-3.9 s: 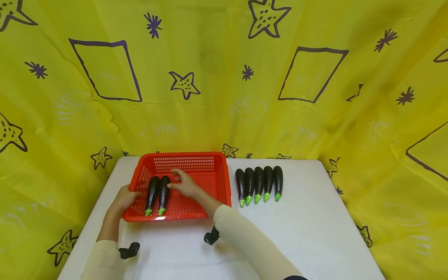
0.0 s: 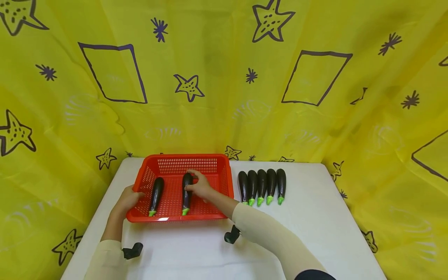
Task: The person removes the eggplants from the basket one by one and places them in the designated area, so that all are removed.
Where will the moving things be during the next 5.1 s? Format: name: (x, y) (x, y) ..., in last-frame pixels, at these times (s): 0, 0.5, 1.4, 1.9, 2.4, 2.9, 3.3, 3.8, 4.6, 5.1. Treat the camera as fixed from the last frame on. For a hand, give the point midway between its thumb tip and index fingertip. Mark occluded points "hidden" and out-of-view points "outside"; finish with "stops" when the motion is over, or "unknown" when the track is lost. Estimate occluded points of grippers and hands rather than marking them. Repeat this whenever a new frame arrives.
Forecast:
dark purple eggplant: (187, 192) (193, 189) (208, 188) (212, 187) (220, 186) (229, 186) (239, 185) (253, 188) (275, 190) (283, 188)
right hand: (189, 180) (197, 176) (210, 174) (215, 172) (224, 170) (233, 170) (244, 170) (260, 175) (282, 179) (292, 178)

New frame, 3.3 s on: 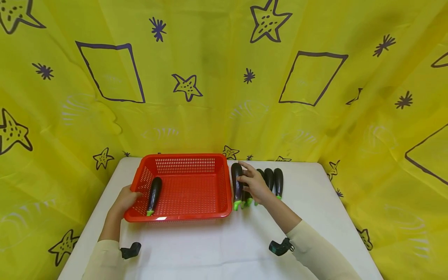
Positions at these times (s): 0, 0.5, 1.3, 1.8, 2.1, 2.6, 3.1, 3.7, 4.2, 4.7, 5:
dark purple eggplant: (237, 184) (251, 187) (272, 189) (280, 187) (286, 186) stops
right hand: (242, 170) (258, 175) (280, 178) (289, 177) (294, 177) (300, 176) (297, 176) (296, 178) (295, 179) (297, 178) (296, 175)

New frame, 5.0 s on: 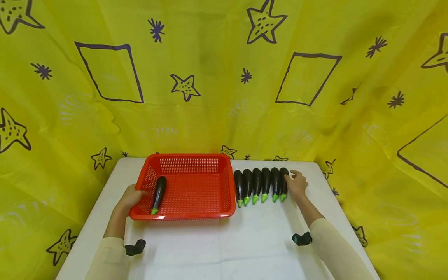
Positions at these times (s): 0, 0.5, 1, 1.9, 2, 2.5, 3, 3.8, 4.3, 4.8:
right hand: (292, 174) (275, 172) (252, 174) (219, 179) (216, 178) (201, 179) (190, 180) (178, 181) (172, 183) (167, 185)

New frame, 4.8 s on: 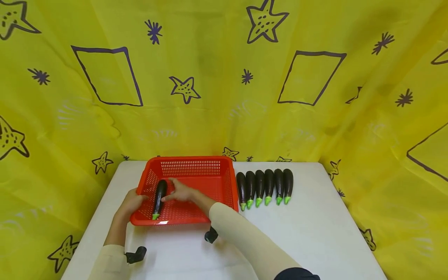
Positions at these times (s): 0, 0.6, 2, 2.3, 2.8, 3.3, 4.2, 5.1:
dark purple eggplant: (160, 198) (159, 199) (173, 195) (183, 190) (187, 191) (193, 193) (205, 189) (222, 189)
right hand: (168, 189) (165, 189) (178, 181) (187, 175) (189, 177) (195, 177) (209, 173) (227, 174)

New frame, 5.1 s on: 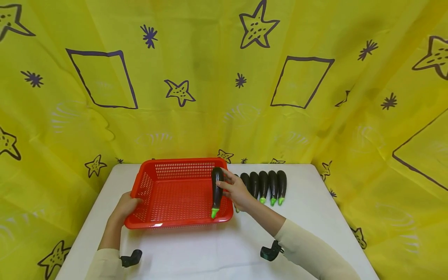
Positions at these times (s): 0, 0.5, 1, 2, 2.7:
dark purple eggplant: (217, 191) (233, 187) (251, 186) (280, 186) (291, 185)
right hand: (222, 175) (238, 170) (256, 172) (285, 177) (298, 177)

